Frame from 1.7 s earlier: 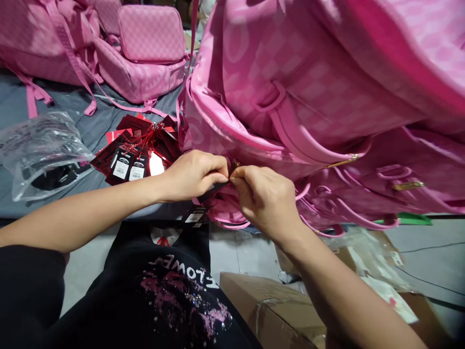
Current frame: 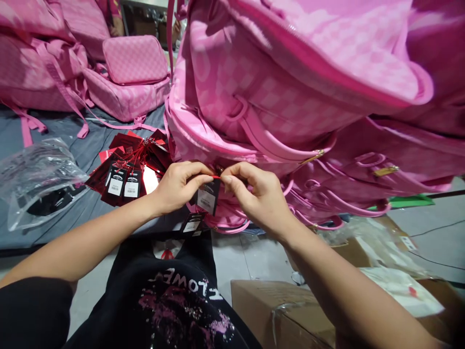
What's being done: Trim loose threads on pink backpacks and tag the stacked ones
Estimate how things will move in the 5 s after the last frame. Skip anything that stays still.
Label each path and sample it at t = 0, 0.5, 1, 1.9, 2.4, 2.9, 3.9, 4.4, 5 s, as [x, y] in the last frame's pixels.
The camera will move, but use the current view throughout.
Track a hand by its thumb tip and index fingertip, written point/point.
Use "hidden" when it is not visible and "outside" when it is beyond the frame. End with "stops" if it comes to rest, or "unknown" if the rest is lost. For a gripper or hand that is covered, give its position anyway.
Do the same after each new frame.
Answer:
black and red hang tag: [207, 197] [206, 196] [209, 197] [184, 188] stops
black and red hang tag: hidden hidden hidden hidden hidden [116, 181] [116, 196] [113, 201] [85, 192]
left hand: [213, 179]/[214, 180] [213, 182]/[216, 183] [213, 183]/[213, 187] [121, 159]/[126, 159] [134, 162]/[134, 165] [108, 175]/[111, 179] [172, 107]/[192, 107] [188, 118]/[208, 117] [155, 95]/[169, 95]
right hand: [226, 178]/[223, 184] [225, 177]/[224, 191] [221, 188]/[223, 191] [172, 224]/[157, 216] [144, 193]/[139, 192] unknown

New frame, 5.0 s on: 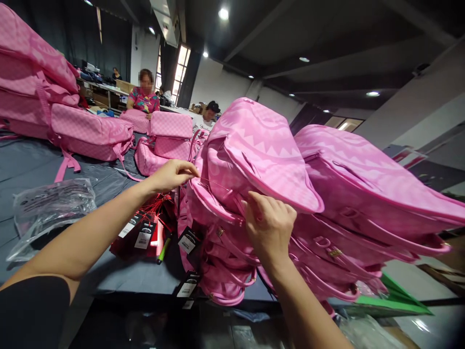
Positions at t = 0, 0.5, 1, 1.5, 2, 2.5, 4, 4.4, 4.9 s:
black and red hang tag: [131, 226] [193, 207] [207, 219] [211, 206] [207, 224] [203, 210] [199, 220] [197, 214] [200, 215]
left hand: [195, 178]/[201, 180] [217, 191]/[222, 194] [215, 199]/[217, 195] [217, 193]/[220, 191] [224, 193]/[224, 191] [223, 194]/[224, 197] [220, 200]/[215, 200] [217, 203]/[215, 203] [224, 204]/[223, 201]
right hand: [245, 201]/[246, 194] [240, 199]/[242, 201] [240, 194]/[239, 193] [235, 198]/[227, 193] [235, 187]/[238, 190] [236, 194]/[233, 193] [229, 201]/[223, 203] [224, 205]/[218, 202] [232, 203]/[230, 201]

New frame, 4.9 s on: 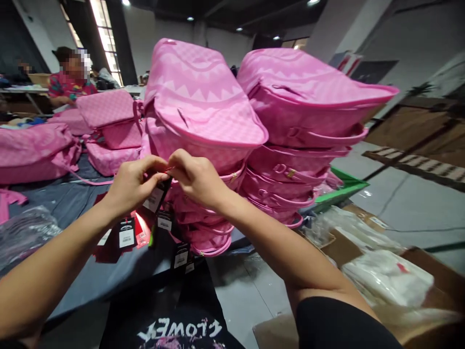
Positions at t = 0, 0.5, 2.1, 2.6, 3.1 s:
black and red hang tag: [155, 196] [160, 195] [164, 200] [169, 193] [169, 195]
bunch of red and black tags: [122, 231] [122, 231] [122, 231] [122, 231] [110, 222]
clear plastic bag of tags: [25, 236] [25, 236] [25, 236] [25, 236] outside
left hand: [164, 175]/[166, 173] [164, 174]/[167, 172] [166, 178]/[170, 175] [162, 180]/[170, 170] [51, 241]/[32, 232]
right hand: [170, 171]/[167, 170] [172, 172]/[170, 170] [164, 181]/[169, 173] unknown

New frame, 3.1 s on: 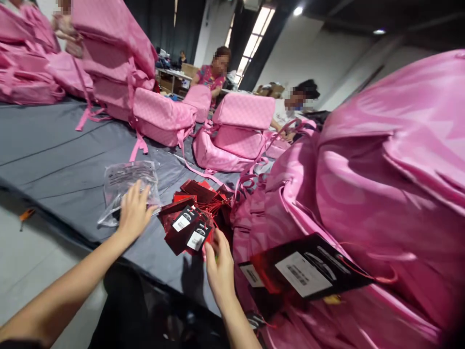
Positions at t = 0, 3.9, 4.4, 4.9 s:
clear plastic bag of tags: [131, 191] [134, 173] stops
green thread trimming pen: [219, 265] [219, 265] [213, 262] [209, 259]
right hand: [214, 246]/[218, 230] [178, 255]/[176, 245] unknown

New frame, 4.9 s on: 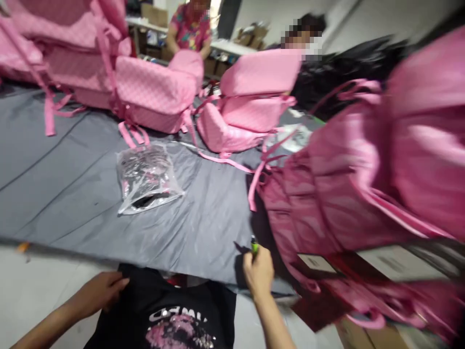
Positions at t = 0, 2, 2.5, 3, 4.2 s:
green thread trimming pen: [255, 248] [243, 308] [178, 266] [189, 263] [246, 268]
pink shark-print backpack: [432, 136] [170, 236] [190, 241] [199, 241] [189, 239]
right hand: [251, 253]/[250, 248] [238, 300]/[234, 294] [200, 261]/[186, 256] [211, 266]/[202, 257] [255, 282]/[255, 255]

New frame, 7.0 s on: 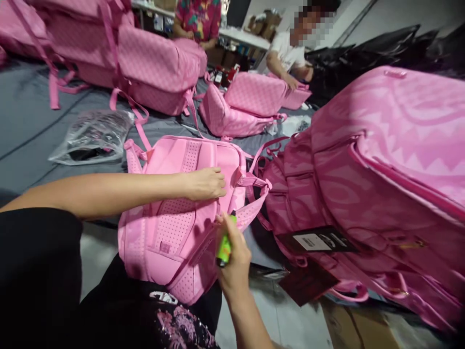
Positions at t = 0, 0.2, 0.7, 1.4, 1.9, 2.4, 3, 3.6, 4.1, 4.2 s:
green thread trimming pen: [227, 242] [230, 242] [232, 253] [233, 253] [243, 206] [231, 202] [236, 220] [230, 220] [220, 220] [217, 228]
pink shark-print backpack: [182, 213] [192, 209] [196, 272] [208, 256] [198, 247] [202, 244] [204, 242] [200, 238] [201, 244] [206, 248]
left hand: [216, 196]/[212, 196] [220, 194]/[217, 188] [205, 215]/[210, 211] [210, 215]/[240, 177] [216, 204]/[229, 178] [211, 206]/[234, 179] [213, 196]/[228, 176] [210, 194]/[226, 177] [189, 199]/[219, 173] [187, 196]/[218, 172]
right hand: [219, 235]/[219, 217] [228, 242]/[215, 228] [220, 244]/[215, 235] [222, 246]/[220, 240] [222, 210]/[239, 189] [216, 209]/[233, 184] [231, 220]/[227, 215] [222, 219]/[216, 213] [211, 217]/[204, 213] [204, 225]/[199, 222]

